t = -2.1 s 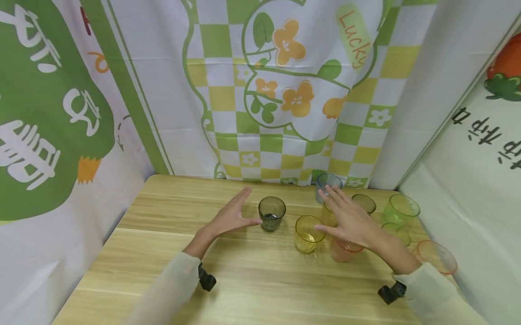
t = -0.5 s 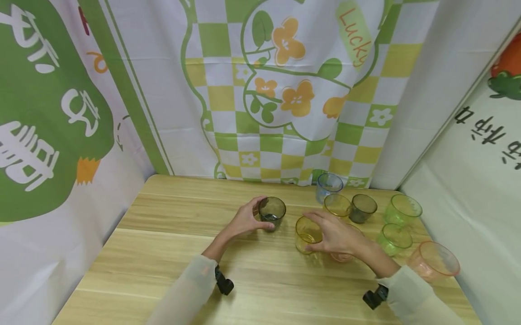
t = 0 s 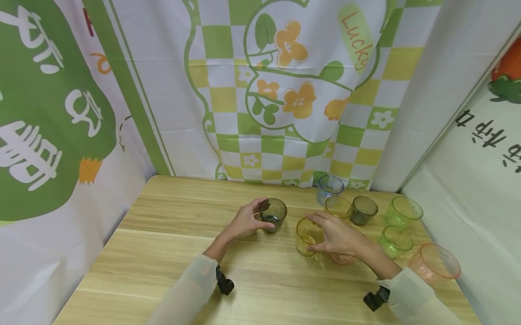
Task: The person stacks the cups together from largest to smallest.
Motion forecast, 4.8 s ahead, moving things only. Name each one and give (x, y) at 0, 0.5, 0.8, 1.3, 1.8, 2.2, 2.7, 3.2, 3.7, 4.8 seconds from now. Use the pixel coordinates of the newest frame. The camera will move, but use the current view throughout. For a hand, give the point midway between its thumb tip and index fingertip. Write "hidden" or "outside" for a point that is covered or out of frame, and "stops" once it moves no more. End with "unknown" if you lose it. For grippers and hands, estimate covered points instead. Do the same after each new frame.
yellow translucent cup: (309, 236) (309, 231) (310, 226) (310, 212) (307, 200) (298, 195) (288, 196) (284, 199) (280, 202) (274, 207)
right hand: (309, 230) (310, 225) (311, 220) (312, 208) (310, 196) (302, 193) (292, 193) (287, 196) (284, 199) (280, 202)

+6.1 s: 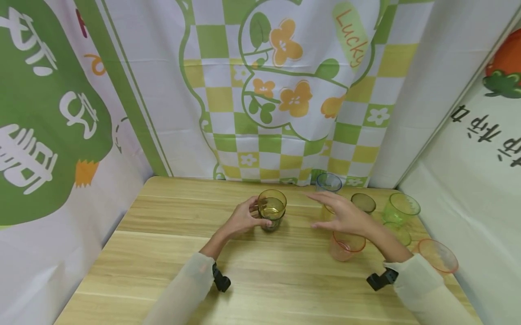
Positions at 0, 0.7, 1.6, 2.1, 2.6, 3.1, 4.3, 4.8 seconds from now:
pink translucent cup: (346, 244) (346, 244) (347, 242) (346, 243) (347, 242) (346, 240) (336, 222) (326, 214)
right hand: (312, 210) (330, 221) (342, 233) (343, 236) (343, 236) (345, 235) (342, 217) (332, 209)

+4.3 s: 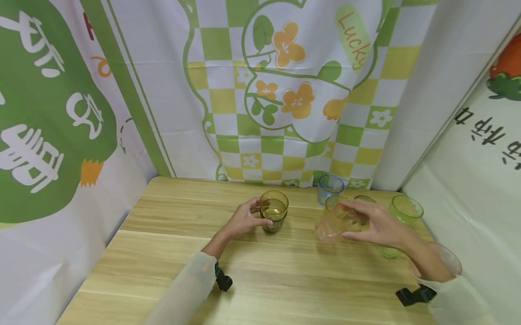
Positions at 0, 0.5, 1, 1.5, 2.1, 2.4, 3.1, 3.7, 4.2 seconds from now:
pink translucent cup: (338, 223) (328, 215) (317, 205) (311, 199) (300, 192) (294, 192) (287, 193) (284, 195) (282, 196)
right hand: (344, 218) (334, 210) (324, 200) (316, 194) (307, 188) (301, 188) (292, 189) (288, 190) (286, 192)

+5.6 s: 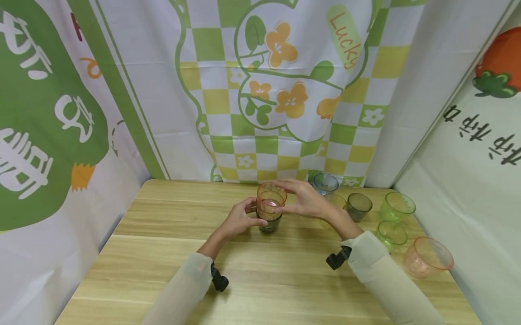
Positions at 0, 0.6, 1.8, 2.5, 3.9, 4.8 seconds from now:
right hand: (278, 197) (290, 200) (316, 204) (326, 203) (331, 205) (328, 207)

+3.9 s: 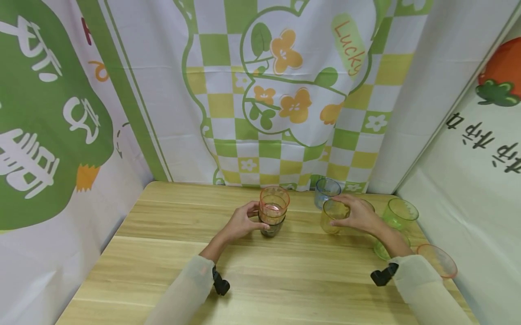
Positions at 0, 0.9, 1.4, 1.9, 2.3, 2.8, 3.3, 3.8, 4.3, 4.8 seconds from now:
yellow translucent cup: (334, 217) (333, 218) (332, 220) (328, 217) (326, 212) (324, 204) (323, 195) (319, 189) (310, 185) (303, 183)
right hand: (334, 209) (331, 212) (330, 213) (327, 209) (325, 205) (324, 198) (324, 192) (320, 186) (313, 182) (307, 180)

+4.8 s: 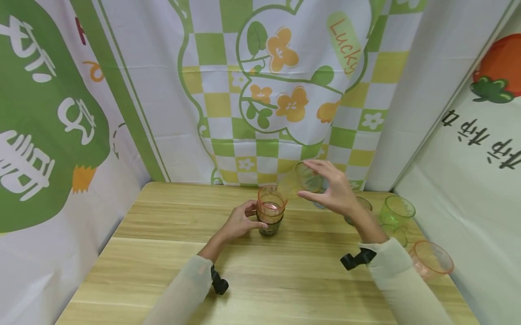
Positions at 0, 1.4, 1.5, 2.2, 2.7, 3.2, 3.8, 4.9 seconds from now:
yellow translucent cup: (300, 181) (283, 187) (281, 187) (276, 191) stops
right hand: (304, 179) (287, 182) (286, 183) (280, 187) (278, 189) (278, 190) (279, 190) (305, 189)

